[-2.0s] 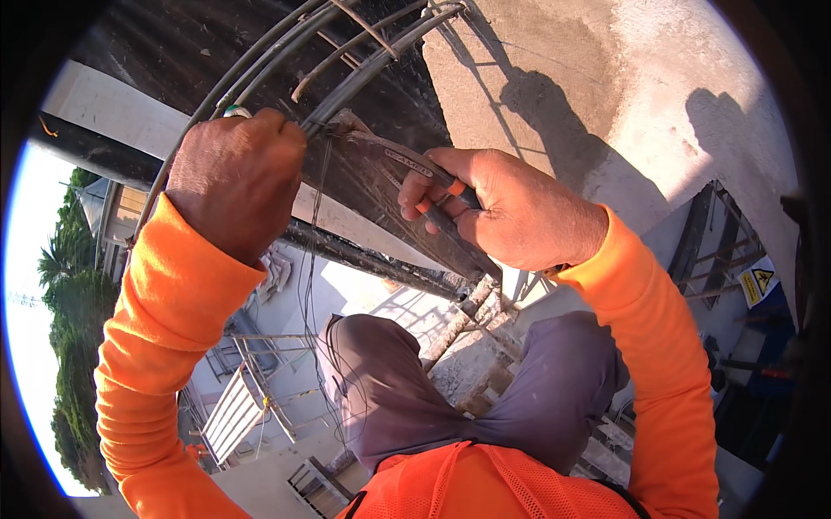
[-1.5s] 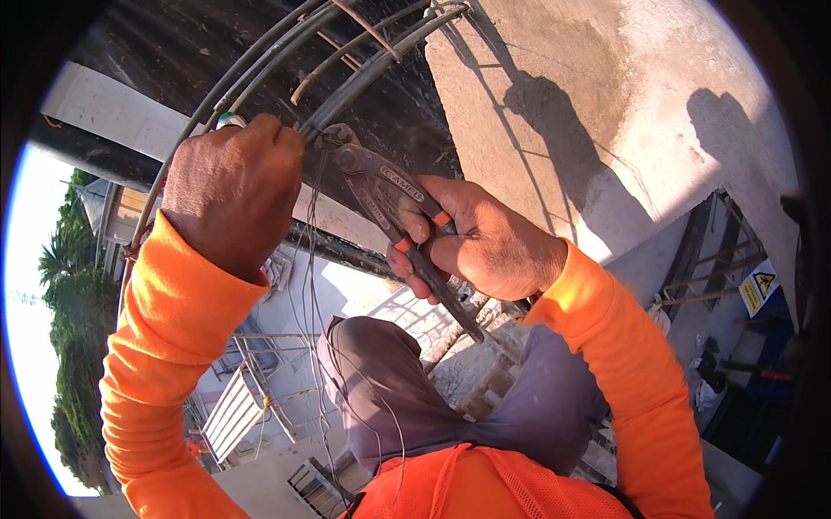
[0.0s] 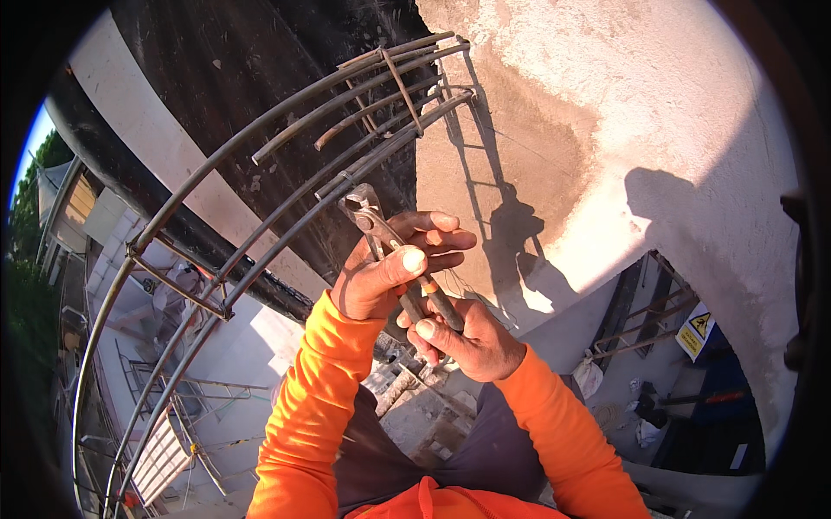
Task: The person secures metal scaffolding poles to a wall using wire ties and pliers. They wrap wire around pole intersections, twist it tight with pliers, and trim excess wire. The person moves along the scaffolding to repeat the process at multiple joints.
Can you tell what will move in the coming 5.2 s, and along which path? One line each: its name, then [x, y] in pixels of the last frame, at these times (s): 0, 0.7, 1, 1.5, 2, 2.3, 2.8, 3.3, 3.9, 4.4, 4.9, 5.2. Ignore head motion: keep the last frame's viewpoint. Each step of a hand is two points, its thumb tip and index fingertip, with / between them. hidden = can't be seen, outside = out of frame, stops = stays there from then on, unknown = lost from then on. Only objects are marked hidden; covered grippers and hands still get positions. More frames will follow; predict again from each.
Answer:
steel end-cutting pliers with orange-banded handles: [396, 253] [437, 246] [434, 246] [420, 251] [428, 303] [413, 289] [487, 273] [448, 331] hidden hidden hidden hidden
thin tie wire strands: [448, 270] hidden hidden hidden hidden [388, 275] [332, 291] [370, 323] [439, 272] [585, 140] [479, 115] [457, 154]
left hand: [419, 244]/[447, 227] [454, 244]/[477, 225] [445, 226]/[479, 233] [436, 235]/[449, 224] [414, 302]/[410, 275] [395, 289]/[387, 293] [307, 261]/[318, 266] [347, 296]/[355, 291] [404, 238]/[418, 235] [428, 197]/[387, 138] [407, 170]/[387, 135] [420, 170]/[412, 157]
right hand: [421, 328]/[413, 326] [454, 323]/[458, 317] [443, 343]/[471, 299] [425, 359]/[427, 315] [416, 336]/[416, 334] [420, 317]/[414, 311] [468, 285]/[458, 278] [449, 336]/[446, 332] [447, 270]/[434, 269] [584, 133]/[566, 121] [482, 109]/[467, 104] [461, 159]/[451, 146]

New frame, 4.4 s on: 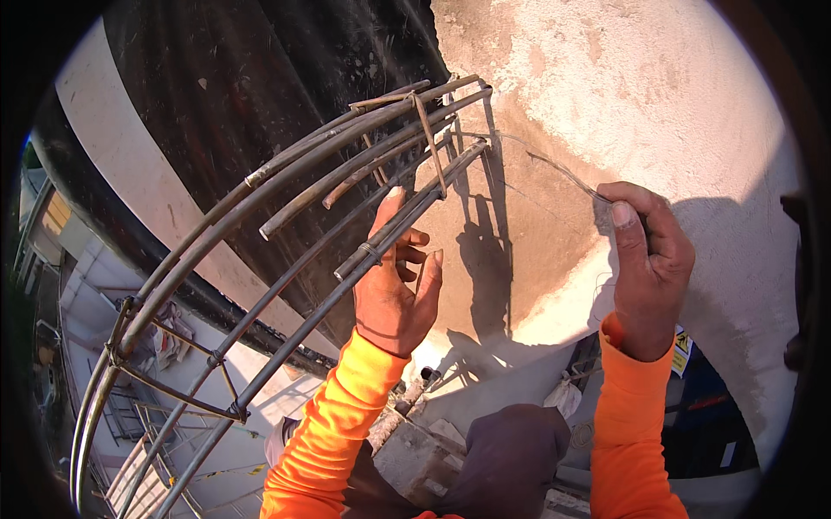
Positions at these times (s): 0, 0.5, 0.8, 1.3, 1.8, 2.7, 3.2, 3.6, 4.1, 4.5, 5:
steel end-cutting pliers with orange-banded handles: hidden hidden hidden hidden hidden hidden [433, 375] [452, 338] [468, 265] [463, 248] [472, 253]
thin tie wire strands: [591, 192] [484, 162] [460, 202] [430, 229] [424, 212] [513, 188] [515, 197] [515, 197] [515, 197] [527, 188] [520, 193]
left hand: [435, 255]/[397, 191] [416, 227]/[397, 187] [431, 228]/[423, 213] [435, 225]/[453, 228] [424, 257]/[447, 268] [439, 342]/[443, 321] [353, 366]/[357, 363] [446, 371]/[422, 328] [503, 271]/[479, 264] [490, 244]/[467, 238] [501, 244]/[479, 237]
right hand: [609, 203]/[592, 189] [503, 165]/[486, 159] [475, 218]/[465, 203] [449, 235]/[457, 218] [482, 204]/[471, 186] [455, 191]/[437, 217] [437, 384]/[431, 369] [447, 352]/[455, 337] [489, 322]/[495, 293] [499, 313]/[503, 277] [511, 318]/[517, 276]

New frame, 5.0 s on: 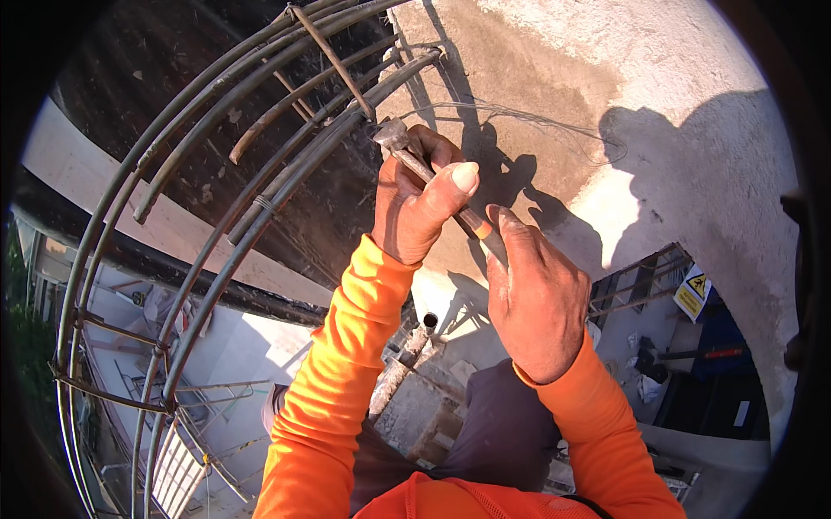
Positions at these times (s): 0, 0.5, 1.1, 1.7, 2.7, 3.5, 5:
steel end-cutting pliers with orange-banded handles: [439, 186] [429, 172] [409, 189] [419, 213] [407, 192] [398, 255] [443, 300]
thin tie wire strands: [500, 110] [501, 116] [445, 143] hidden hidden [365, 201] [342, 299]
left hand: [468, 170]/[446, 165] [471, 151]/[449, 159] [439, 175]/[357, 170] [443, 165]/[464, 186] [454, 167]/[436, 178] [378, 215]/[389, 216] [336, 310]/[347, 310]
right hand: [499, 263]/[500, 210] [457, 248]/[487, 177] [455, 269]/[459, 182] [451, 285]/[433, 258] [434, 273]/[436, 264] [428, 324]/[404, 305] [449, 311]/[441, 302]

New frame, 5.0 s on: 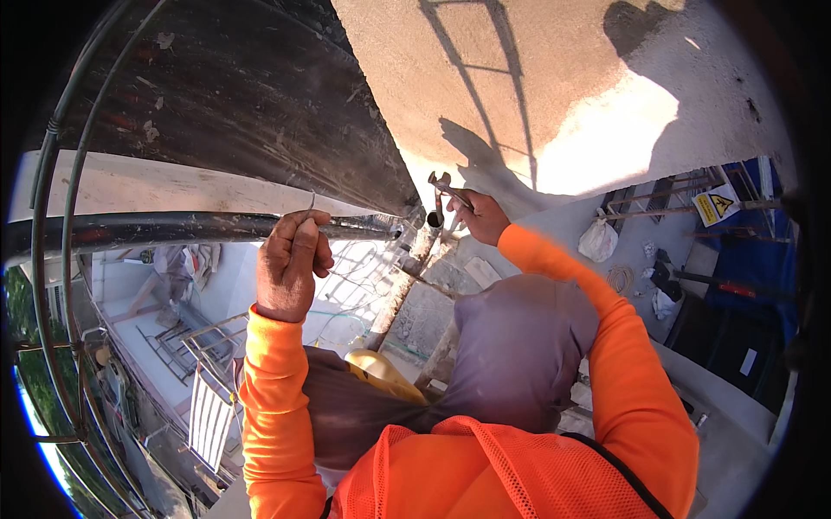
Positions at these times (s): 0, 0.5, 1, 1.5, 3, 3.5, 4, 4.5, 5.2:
steel end-cutting pliers with orange-banded handles: [449, 195] [457, 227] hidden hidden hidden hidden hidden hidden hidden
thin tie wire strands: [312, 208] [324, 205] [371, 166] [319, 232] [316, 50] [340, 53] [325, 84] [281, 28] [211, 9]
left hand: [305, 224]/[323, 220] [311, 205]/[332, 204] [339, 178]/[344, 152] [236, 173]/[256, 159] [174, 11]/[165, 12] outside outside [199, 50]/[147, 29] [182, 32]/[158, 7]
right hand: [456, 207]/[447, 198] [452, 228]/[449, 214] [377, 193]/[347, 212] [372, 251]/[337, 227] [394, 99]/[376, 88] [411, 104]/[401, 91] [387, 116]/[372, 109] [357, 52]/[337, 31] [231, 18]/outside

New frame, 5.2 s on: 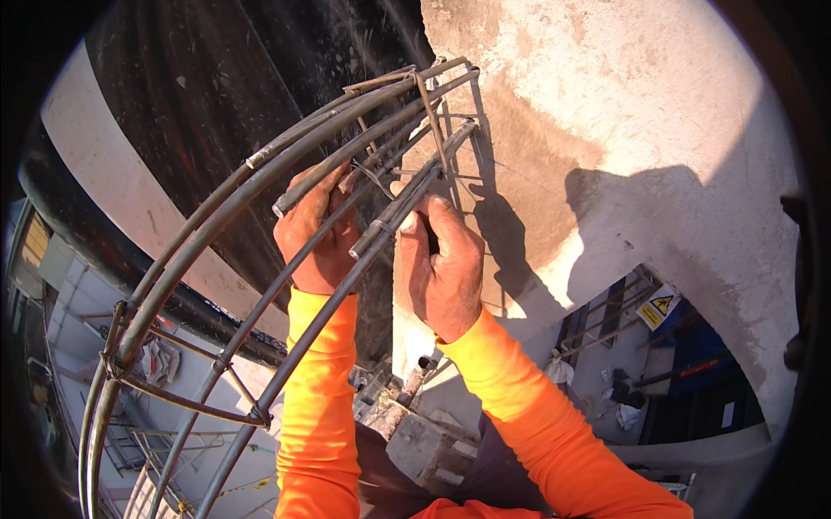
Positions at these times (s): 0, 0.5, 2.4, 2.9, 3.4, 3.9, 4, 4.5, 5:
thin tie wire strands: [387, 192] [368, 195] [374, 209] [368, 191] [363, 173] [373, 187] [359, 193] [374, 206] [414, 188]
left hand: [346, 184]/[343, 156] [355, 205]/[347, 202] [360, 238]/[356, 205] [309, 240]/[312, 194] [346, 239]/[341, 197] [353, 229]/[343, 207] [352, 226]/[327, 209] [381, 258]/[393, 245] [309, 266]/[329, 276]
right hand: [410, 213]/[402, 187] [385, 206]/[383, 193] [388, 202]/[391, 188] [349, 212]/[358, 194] [367, 214]/[374, 192] [373, 205]/[383, 187] [381, 202]/[388, 188] [364, 212]/[374, 192] [392, 303]/[393, 301]

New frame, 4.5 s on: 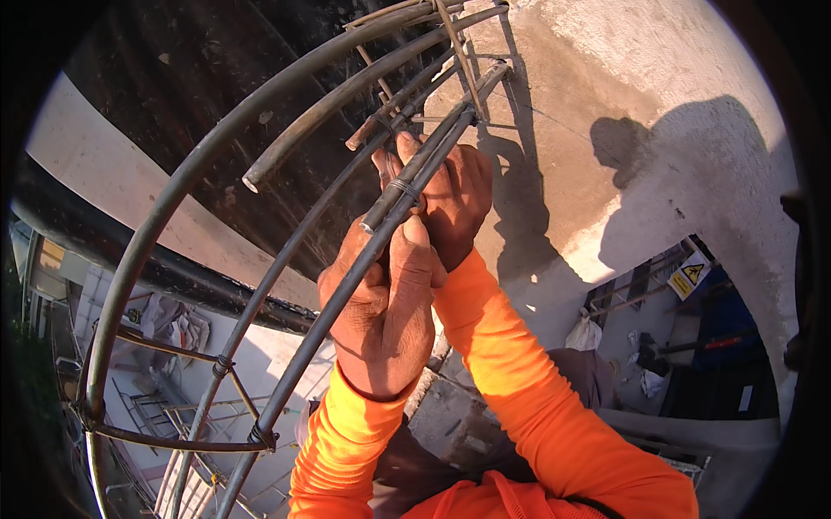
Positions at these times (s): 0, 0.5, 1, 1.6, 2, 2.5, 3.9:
steel end-cutting pliers with orange-banded handles: hidden hidden [465, 323] [454, 249] [456, 205] [454, 190] [442, 186]
thin tie wire strands: [395, 162] [441, 140] [441, 140] [441, 140] [441, 140] [441, 125] [423, 123]
left hand: [406, 224]/[419, 207] [321, 237]/[346, 245] [401, 290]/[395, 294] [482, 234]/[458, 233] [489, 208]/[459, 171] [475, 174]/[461, 178] [245, 197]/[192, 116]
right hand: [383, 170]/[394, 145] [421, 268]/[421, 266] [465, 328]/[462, 318] [463, 295]/[466, 242] [483, 257]/[483, 227] [471, 243]/[481, 203] [483, 256]/[505, 187]

